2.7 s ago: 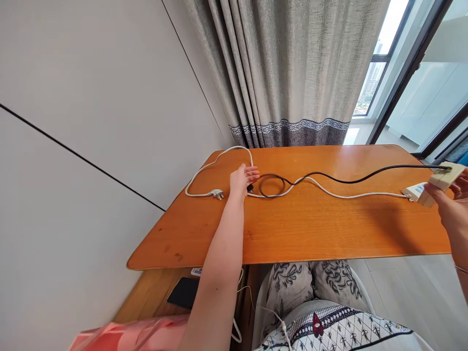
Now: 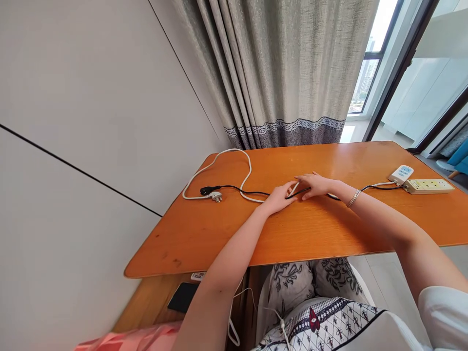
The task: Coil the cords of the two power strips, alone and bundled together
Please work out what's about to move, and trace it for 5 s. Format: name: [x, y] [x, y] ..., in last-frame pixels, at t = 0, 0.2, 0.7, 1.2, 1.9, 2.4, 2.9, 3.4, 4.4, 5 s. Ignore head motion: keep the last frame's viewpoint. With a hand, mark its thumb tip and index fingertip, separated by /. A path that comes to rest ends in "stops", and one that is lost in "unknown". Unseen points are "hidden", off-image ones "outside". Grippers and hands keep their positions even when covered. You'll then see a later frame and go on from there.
cream power strip with black cord: [429, 185] [429, 186] [383, 198] [353, 210] [305, 207] [279, 213] [284, 202] [288, 200] [311, 207] [314, 209]
white power strip with white cord: [401, 175] [400, 175] [365, 182] [336, 188] [291, 187] [285, 182] [276, 178] [278, 178] [296, 196] [303, 197]
left hand: [297, 200]/[298, 182] [294, 187]/[293, 177] [296, 174]/[292, 175] [326, 201]/[325, 195] [283, 177]/[280, 184] [248, 153]/[255, 170] [247, 154]/[253, 167] [244, 154]/[253, 167] [252, 159]/[276, 178] [297, 180]/[290, 174]
right hand: [302, 200]/[296, 182] [297, 183]/[307, 183] [311, 45]/[307, 61] [302, 2]/[283, 12] unknown

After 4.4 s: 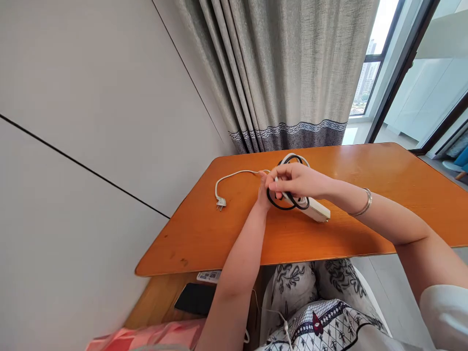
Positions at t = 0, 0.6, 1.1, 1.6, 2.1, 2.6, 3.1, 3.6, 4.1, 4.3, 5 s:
cream power strip with black cord: [313, 208] [316, 210] [317, 217] [315, 216] [315, 218] [314, 221] [317, 226] [325, 227] [332, 235] stops
left hand: [256, 161]/[280, 180] [300, 182]/[292, 176] [301, 185]/[297, 186] [300, 181]/[298, 185] [280, 167]/[299, 184] [289, 172]/[297, 182] [294, 180]/[294, 190] [289, 172]/[297, 177] [302, 190]/[302, 182] [299, 187]/[297, 180] [304, 191]/[297, 180]
right hand: [263, 190]/[268, 190] [279, 146]/[281, 146] [283, 159]/[286, 159] [302, 179]/[297, 181] [301, 183]/[287, 174] [294, 183]/[283, 165] [297, 183]/[284, 176] [302, 181]/[303, 187] [297, 197]/[296, 198] [297, 194]/[296, 194] [300, 185]/[299, 182]

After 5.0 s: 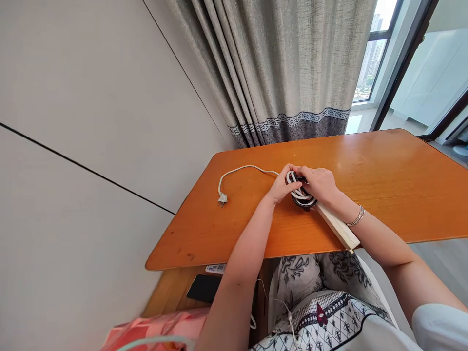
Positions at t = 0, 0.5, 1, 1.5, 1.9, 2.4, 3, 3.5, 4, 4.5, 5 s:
cream power strip with black cord: [337, 226] [344, 227] [336, 226] [344, 225] [330, 219] [329, 216] [329, 215] [329, 220] [323, 229] [318, 217] [337, 190]
white power strip with white cord: hidden hidden hidden hidden hidden hidden hidden [335, 215] [335, 223] [327, 213] [345, 187]
left hand: [303, 185]/[296, 173] [303, 178]/[301, 173] [308, 187]/[307, 165] [317, 188]/[310, 176] [304, 180]/[303, 173] [281, 167]/[284, 167] [247, 177]/[240, 173] [263, 174]/[260, 161] [262, 173]/[261, 165] [255, 170]/[257, 173] [246, 172]/[246, 174]
right hand: [300, 178]/[298, 175] [310, 163]/[310, 163] [315, 163]/[310, 157] [316, 158]/[314, 160] [300, 174]/[300, 160] [297, 182]/[295, 180] [301, 178]/[305, 178] [305, 160]/[304, 169] [315, 143]/[307, 150] [332, 128]/[324, 133] [344, 126]/[336, 135]

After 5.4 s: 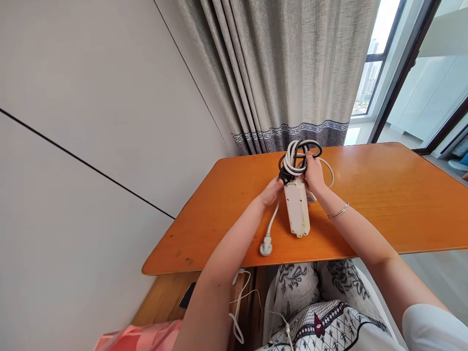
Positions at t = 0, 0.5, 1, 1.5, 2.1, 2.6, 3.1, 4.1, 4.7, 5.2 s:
cream power strip with black cord: [297, 208] [285, 196] [244, 192] [220, 190] [212, 189] stops
white power strip with white cord: [306, 205] [294, 195] [249, 191] [225, 192] [222, 193] stops
left hand: [284, 180]/[297, 173] [283, 186]/[286, 180] [249, 181]/[246, 178] [225, 183]/[223, 179] [241, 175]/[237, 165] [303, 195]/[312, 184] [302, 198]/[309, 188] [301, 198]/[309, 188] [302, 198]/[310, 188] [298, 194]/[303, 180]
right hand: [308, 147]/[303, 156] [297, 156]/[299, 163] [287, 187]/[289, 187] [295, 197]/[294, 197] [295, 197]/[293, 197] [305, 194]/[302, 192] stops

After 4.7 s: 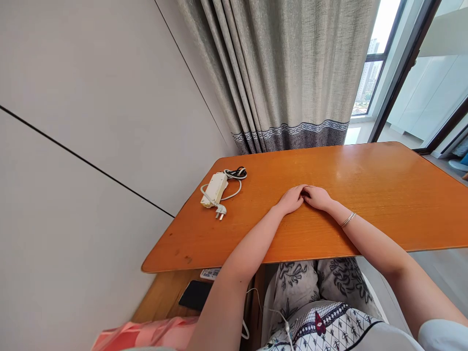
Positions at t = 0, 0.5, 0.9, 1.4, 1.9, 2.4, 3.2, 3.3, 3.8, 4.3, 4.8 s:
cream power strip with black cord: [214, 189] [214, 189] [214, 189] [214, 189] [242, 179] [274, 175] [274, 174] [273, 174] [273, 174] [276, 174] [271, 175]
white power strip with white cord: [219, 192] [219, 192] [218, 192] [218, 192] [244, 184] [274, 178] [274, 178] [274, 178] [273, 178] [275, 178] [271, 180]
left hand: [301, 197]/[309, 187] [297, 193]/[302, 179] unknown
right hand: [303, 195]/[301, 192] [303, 196]/[300, 193] [303, 196]/[300, 194] [303, 196]/[299, 194] [300, 186]/[299, 182] [304, 178]/[302, 181] [301, 185]/[305, 177] [301, 186]/[305, 177] [298, 188]/[306, 177] [302, 184]/[308, 177] [301, 189]/[304, 176]

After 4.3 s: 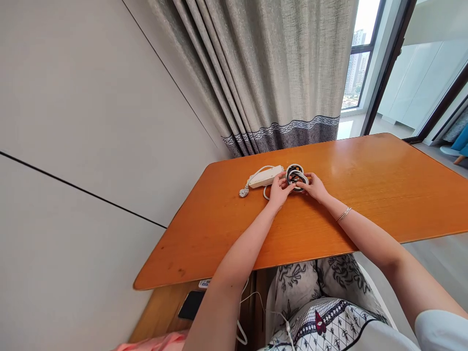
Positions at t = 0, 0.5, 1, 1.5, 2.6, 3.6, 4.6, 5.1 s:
cream power strip with black cord: [265, 176] [261, 177] [257, 180] [258, 184] [246, 178] [252, 181] [254, 186] [251, 185]
white power strip with white cord: [265, 180] [262, 182] [259, 185] [260, 188] [282, 180] [282, 179] [282, 183] [282, 186]
left hand: [296, 184]/[286, 174] [290, 185]/[282, 176] [292, 181]/[282, 172] [288, 186]/[287, 171] [261, 170]/[264, 167] [271, 178]/[278, 178] [291, 178]/[290, 186] [273, 172]/[274, 181]
right hand: [295, 183]/[301, 176] [294, 189]/[297, 176] [295, 180]/[298, 178] [296, 179]/[295, 176] [327, 153]/[326, 160] [303, 181]/[306, 177] [303, 172]/[305, 177] [310, 165]/[313, 171]

